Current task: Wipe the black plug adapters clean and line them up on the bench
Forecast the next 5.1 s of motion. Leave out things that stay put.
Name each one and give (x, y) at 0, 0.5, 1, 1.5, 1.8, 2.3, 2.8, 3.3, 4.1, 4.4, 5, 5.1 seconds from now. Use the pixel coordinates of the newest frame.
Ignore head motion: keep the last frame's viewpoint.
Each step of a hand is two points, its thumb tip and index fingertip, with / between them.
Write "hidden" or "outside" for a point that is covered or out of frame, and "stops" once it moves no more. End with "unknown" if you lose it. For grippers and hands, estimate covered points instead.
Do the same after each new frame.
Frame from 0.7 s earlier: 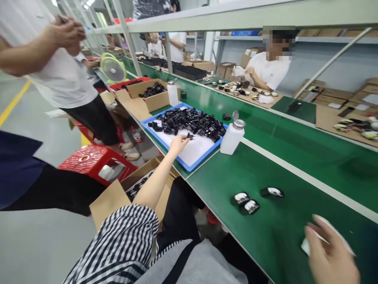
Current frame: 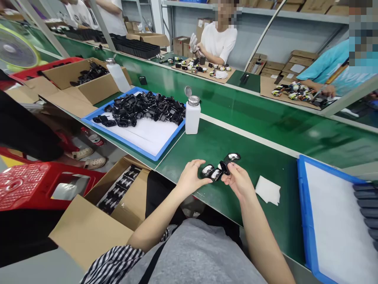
black adapter shell with white insides: (207, 170) (211, 173) (209, 174) (210, 174) (210, 174) (213, 168) (213, 171) (215, 173) (201, 145) stops
black adapter shell with white insides: hidden (203, 111) (203, 111) (203, 111) (203, 111) (203, 111) (203, 111) (243, 111) (271, 142) (257, 167) (248, 186) (245, 185)
black adapter cap with prongs: (224, 167) (214, 169) (210, 171) (210, 172) (210, 171) (212, 166) (212, 168) (215, 170) (202, 140) stops
black adapter cap with prongs: hidden hidden hidden hidden hidden hidden hidden hidden hidden (165, 115) (214, 155) (235, 174)
left hand: (212, 179)/(207, 163) (217, 181)/(212, 164) (217, 180)/(212, 165) (219, 181)/(212, 164) (216, 180)/(212, 164) (216, 177)/(213, 168) (222, 176)/(218, 169) (219, 173)/(217, 170) (170, 124)/(167, 117) (166, 119)/(164, 111) (215, 149)/(220, 148) (235, 166)/(238, 171)
right hand: (227, 163)/(225, 167) (213, 168)/(214, 164) (211, 169)/(212, 167) (213, 168)/(213, 168) (213, 169)/(215, 168) (211, 169)/(211, 170) (241, 128)/(240, 131) (240, 118)/(247, 117) (241, 157)/(248, 136) (243, 172)/(250, 160) (244, 181)/(244, 162) (236, 182)/(234, 165)

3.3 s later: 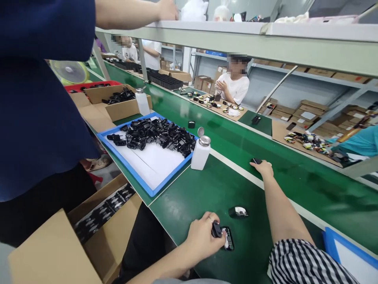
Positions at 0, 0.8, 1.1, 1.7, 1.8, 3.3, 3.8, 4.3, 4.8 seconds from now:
black adapter shell with white insides: (216, 231) (205, 187) stops
black adapter shell with white insides: (256, 161) hidden (281, 275) outside outside outside outside (242, 252) (242, 252)
black adapter cap with prongs: (217, 227) (207, 181) stops
black adapter cap with prongs: hidden hidden (174, 146) (223, 230) (250, 269) outside (257, 276) (244, 248) (244, 248)
black adapter cap with prongs: hidden hidden hidden hidden hidden hidden hidden (167, 148) (247, 277)
left hand: (221, 231)/(219, 225) (177, 156)/(176, 148) (174, 149)/(174, 140) (222, 214)/(227, 208) (245, 246)/(248, 247) outside/(253, 281) (220, 235)/(227, 228) (167, 148)/(169, 148) (229, 274)/(232, 254)
right hand: (251, 161)/(258, 161) (252, 226)/(263, 201) (253, 242)/(261, 225) (256, 270)/(256, 234) (246, 269)/(243, 235) outside/(251, 267) (252, 271)/(246, 253) (264, 267)/(262, 241) (242, 282)/(238, 264)

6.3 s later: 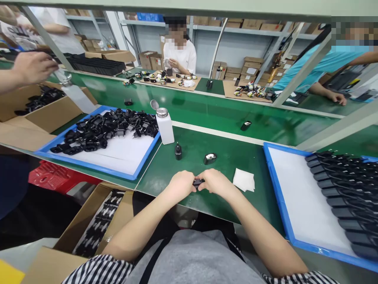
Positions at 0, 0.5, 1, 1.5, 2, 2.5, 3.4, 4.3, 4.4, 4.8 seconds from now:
black adapter shell with white insides: (198, 184) (184, 174) (175, 162) stops
black adapter shell with white insides: (246, 125) (252, 125) (230, 150) (198, 185) (195, 190) (195, 190) (198, 191) (200, 189) (198, 191) (177, 168)
black adapter cap with prongs: (198, 181) (183, 170) (175, 158) stops
black adapter cap with prongs: hidden hidden (134, 132) (144, 155) (199, 223) (199, 203) (198, 189) (198, 187) (197, 189) (176, 164)
left hand: (194, 189)/(192, 186) (189, 176)/(188, 167) (136, 136)/(131, 129) (154, 160)/(148, 149) (213, 238)/(193, 230) (205, 209)/(191, 211) (196, 196)/(195, 185) (198, 198)/(197, 193) (198, 197)/(197, 188) (177, 174)/(175, 166)
right hand: (200, 189)/(194, 185) (247, 126)/(256, 122) unknown

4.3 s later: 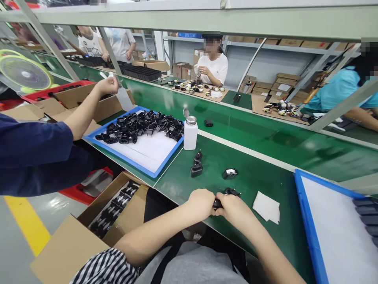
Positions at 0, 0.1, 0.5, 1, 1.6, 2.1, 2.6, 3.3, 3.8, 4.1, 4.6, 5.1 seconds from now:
black adapter shell with white insides: (217, 204) (215, 207) (196, 177) stops
black adapter shell with white insides: (209, 123) (209, 123) (209, 123) (217, 123) (248, 166) (204, 201) (205, 204) (204, 199) (205, 200) (205, 202) (211, 201) (205, 198)
black adapter cap with prongs: (217, 202) (215, 204) (196, 173) stops
black adapter cap with prongs: hidden hidden hidden hidden (167, 139) (185, 176) (217, 195) (217, 193) (207, 198) (205, 199) (211, 198) (206, 195)
left hand: (214, 214)/(212, 207) (213, 212)/(213, 203) (194, 182)/(194, 174) (165, 139)/(164, 134) (170, 143)/(167, 137) (191, 191)/(183, 168) (202, 209)/(204, 188) (202, 205)/(199, 195) (203, 206)/(204, 192) (203, 206)/(204, 191) (206, 206)/(200, 201) (203, 204)/(204, 199)
right hand: (222, 212)/(216, 205) (226, 211)/(219, 196) (219, 133)/(225, 128) (217, 128)/(221, 125) (233, 176)/(243, 158) (198, 209)/(208, 190) (213, 199)/(214, 194) (216, 196)/(217, 192) (206, 200)/(204, 196) (207, 202)/(202, 194) (207, 205)/(207, 201) (203, 206)/(206, 198)

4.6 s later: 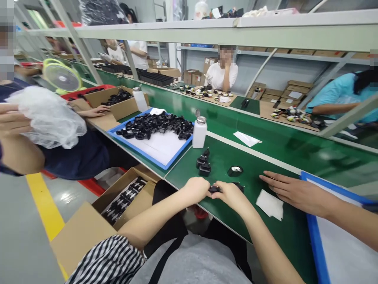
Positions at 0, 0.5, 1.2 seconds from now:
black adapter shell with white insides: (214, 191) (209, 188) (200, 181)
black adapter cap with prongs: (214, 189) (209, 186) (200, 178)
left hand: (210, 195)/(204, 191) (207, 192)/(208, 190) (202, 186)/(192, 160)
right hand: (210, 194)/(210, 191) (206, 195)/(209, 189) (215, 159)/(214, 153)

